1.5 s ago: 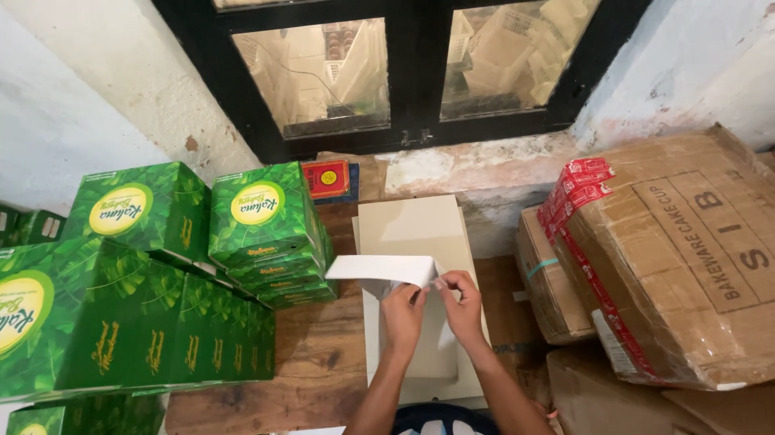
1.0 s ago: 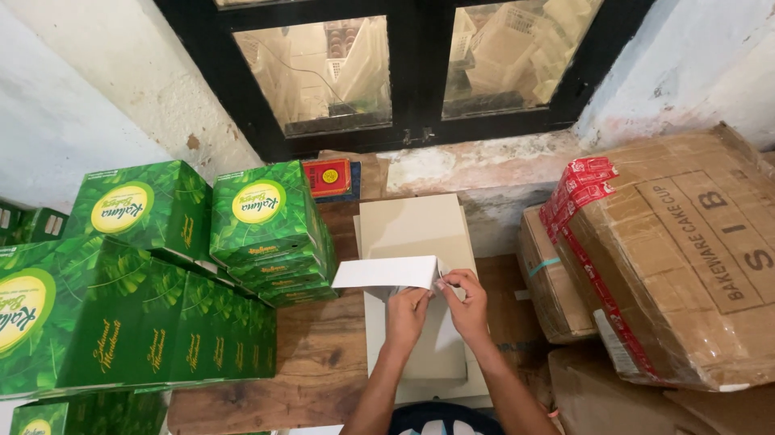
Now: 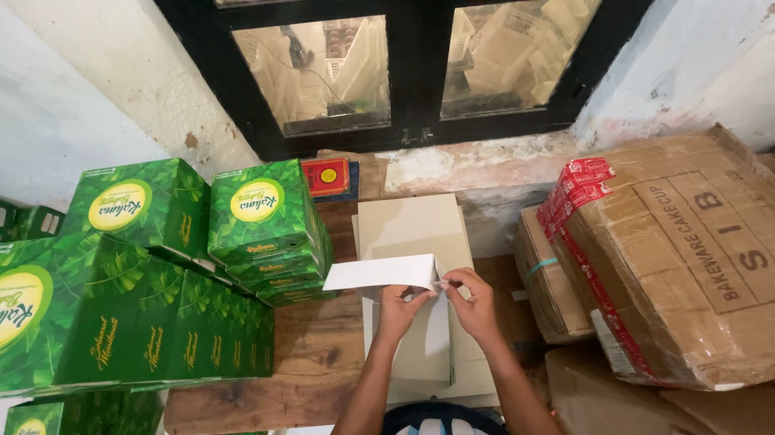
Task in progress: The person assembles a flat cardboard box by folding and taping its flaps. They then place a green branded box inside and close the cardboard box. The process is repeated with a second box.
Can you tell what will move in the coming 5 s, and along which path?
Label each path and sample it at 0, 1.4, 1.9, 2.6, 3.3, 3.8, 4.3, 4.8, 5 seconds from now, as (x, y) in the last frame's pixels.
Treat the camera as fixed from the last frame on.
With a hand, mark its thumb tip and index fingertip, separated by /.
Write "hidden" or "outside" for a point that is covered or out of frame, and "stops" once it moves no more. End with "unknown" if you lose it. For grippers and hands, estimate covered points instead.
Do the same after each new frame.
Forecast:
small green and white bakery box: (409, 314) (407, 311) (399, 316) (393, 311) (398, 320) (410, 330) (431, 325) (429, 315) (431, 313)
left hand: (432, 298)/(429, 288) (425, 292)/(430, 289) (429, 296)/(428, 290) (422, 289)/(418, 276) (433, 294)/(438, 293) (435, 301)/(429, 298) (394, 327)/(371, 329) (395, 299)/(386, 276) (388, 300)/(379, 277)
right hand: (441, 286)/(441, 281) (436, 291)/(438, 290) (435, 289)/(437, 286) (432, 295)/(429, 288) (439, 299)/(439, 276) (444, 292)/(445, 291) (466, 293)/(482, 292) (406, 297)/(408, 298) (415, 296)/(414, 299)

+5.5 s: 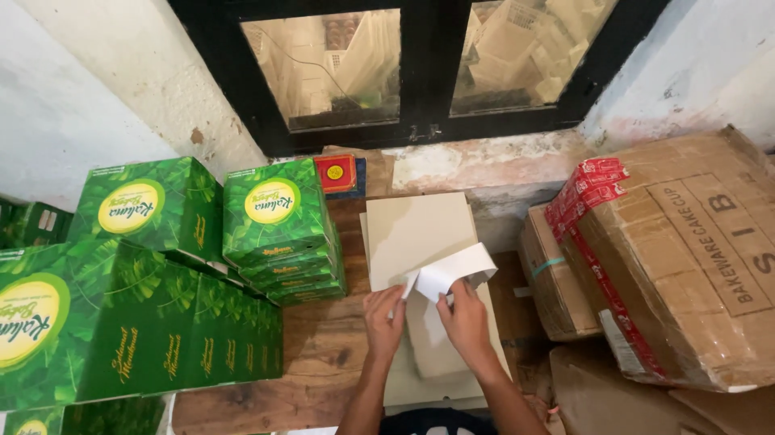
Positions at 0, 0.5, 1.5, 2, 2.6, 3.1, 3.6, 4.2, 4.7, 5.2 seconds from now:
small green and white bakery box: (446, 312) (448, 311) (453, 315) (453, 316) (456, 331) (454, 328) (443, 326) (442, 329) (445, 335) (448, 352)
left hand: (402, 298)/(406, 289) (420, 308)/(417, 300) (425, 305)/(419, 300) (423, 313)/(421, 298) (418, 315)/(415, 295) (416, 317)/(413, 295) (407, 304)/(401, 299) (404, 312)/(397, 279) (407, 345)/(407, 303) (402, 385)/(417, 341)
right hand: (442, 297)/(449, 294) (431, 309)/(431, 304) (433, 314)/(430, 308) (431, 311)/(431, 304) (430, 306)/(425, 295) (426, 305)/(423, 297) (416, 321)/(409, 301) (475, 322)/(509, 287) (486, 351)/(474, 307) (490, 395)/(476, 334)

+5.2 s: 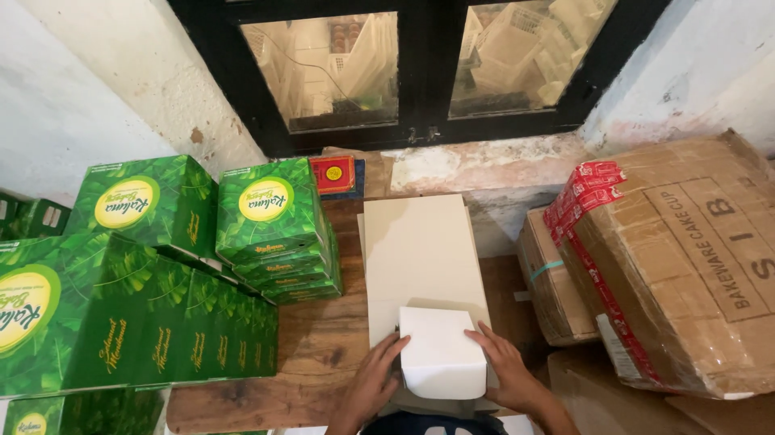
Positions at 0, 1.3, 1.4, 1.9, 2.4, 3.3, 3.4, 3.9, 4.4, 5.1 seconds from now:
left hand: (392, 382)/(408, 338) (408, 375)/(398, 335) (411, 376)/(397, 332) (406, 387)/(403, 337) (419, 389)/(411, 336) (414, 381)/(403, 336) (414, 383)/(404, 337) (418, 387)/(407, 349) (418, 402)/(406, 345) (405, 344)/(404, 319)
right hand: (481, 394)/(468, 333) (459, 391)/(465, 338) (457, 383)/(467, 336) (473, 388)/(469, 341) (479, 370)/(479, 329) (469, 392)/(472, 334) (472, 390)/(473, 334) (457, 382)/(469, 348) (466, 380)/(471, 344) (478, 354)/(480, 317)

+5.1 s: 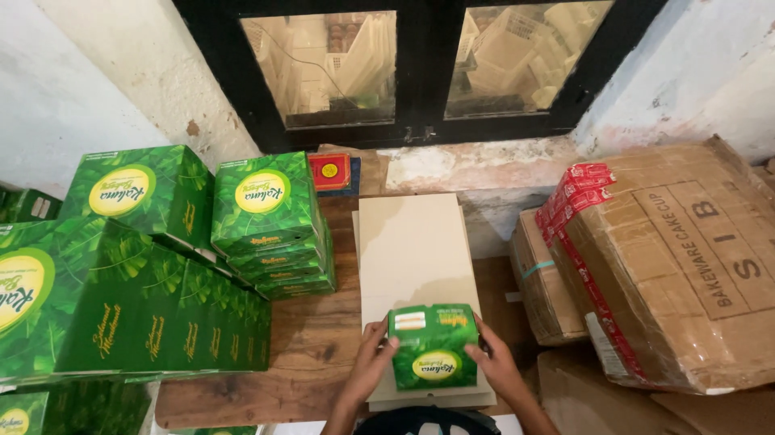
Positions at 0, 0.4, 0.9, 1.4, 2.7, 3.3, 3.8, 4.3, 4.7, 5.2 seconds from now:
small green and white bakery box: (432, 347) (426, 329) (424, 305) (416, 285) (393, 275) (386, 286) (303, 324) stops
left hand: (397, 339)/(395, 314) (397, 326)/(384, 304) (396, 318)/(384, 297) (382, 326)/(374, 294) (374, 320)/(382, 331) (374, 333)/(377, 346) (396, 358)/(380, 341) (380, 368)/(355, 351) (370, 367)/(359, 359) (369, 353)/(364, 352)
right hand: (467, 350)/(470, 314) (467, 316)/(459, 312) (453, 326)/(456, 297) (439, 327)/(447, 288) (425, 297)/(430, 266) (422, 308)/(426, 283) (477, 332)/(478, 317) (454, 350)/(475, 327) (464, 348)/(468, 339) (473, 340)/(481, 332)

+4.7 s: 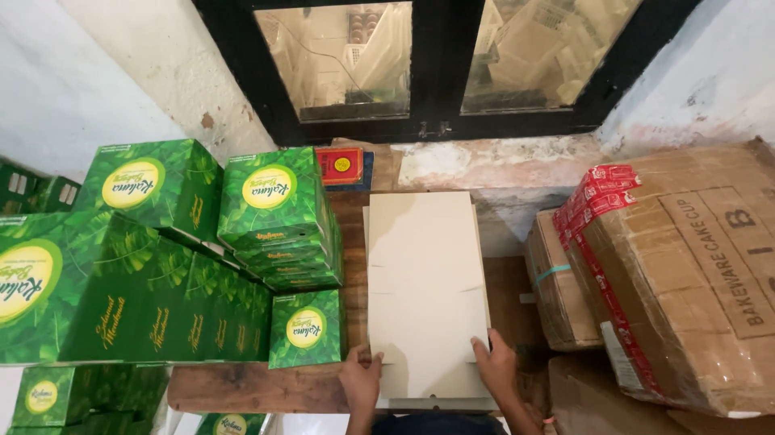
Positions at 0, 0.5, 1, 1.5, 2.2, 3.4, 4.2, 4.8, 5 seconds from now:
left hand: (380, 358)/(369, 350) (379, 344)/(374, 343) (381, 345)/(375, 340) (381, 338)/(370, 331) (382, 323)/(384, 321) (384, 348)/(382, 321) (404, 385)/(400, 324) (401, 383)/(419, 348) (413, 392)/(429, 370)
right hand: (476, 344)/(480, 335) (485, 336)/(493, 328) (490, 331)/(499, 321) (491, 326)/(486, 318) (494, 316)/(491, 312) (477, 333)/(488, 323) (493, 330)/(497, 314) (498, 338)/(498, 324) (499, 341)/(500, 322)

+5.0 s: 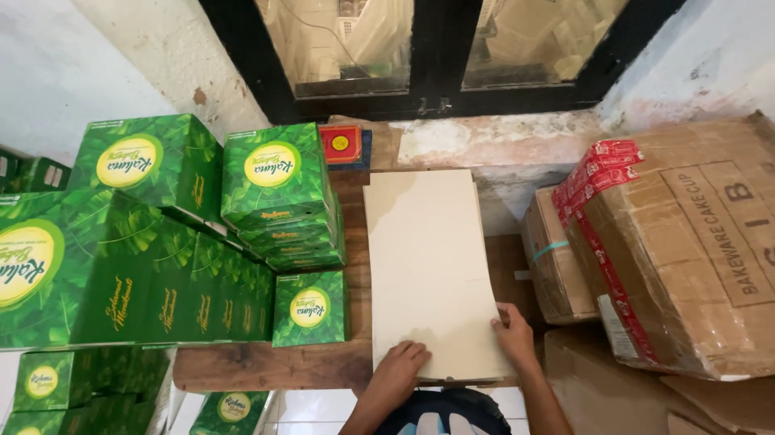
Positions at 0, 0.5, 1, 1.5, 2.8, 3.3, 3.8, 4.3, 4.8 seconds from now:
flat green and beige box blank: (430, 271) (427, 261) (424, 259) (420, 261) (424, 266) (426, 257) (427, 254) (426, 247) (423, 240)
left hand: (412, 375)/(428, 354) (394, 345)/(401, 342) (425, 327)/(402, 325) (427, 327)/(419, 315) (381, 341)/(385, 326) (380, 323)/(379, 308) (391, 315)/(390, 311) (396, 304)/(384, 290) (394, 288)/(371, 278)
right hand: (496, 325)/(497, 306) (456, 362)/(449, 348) (456, 325)/(456, 312) (447, 331)/(440, 303) (463, 342)/(463, 334) (490, 340)/(484, 318) (478, 310)/(476, 298) (465, 286)/(471, 291) (465, 277)/(477, 280)

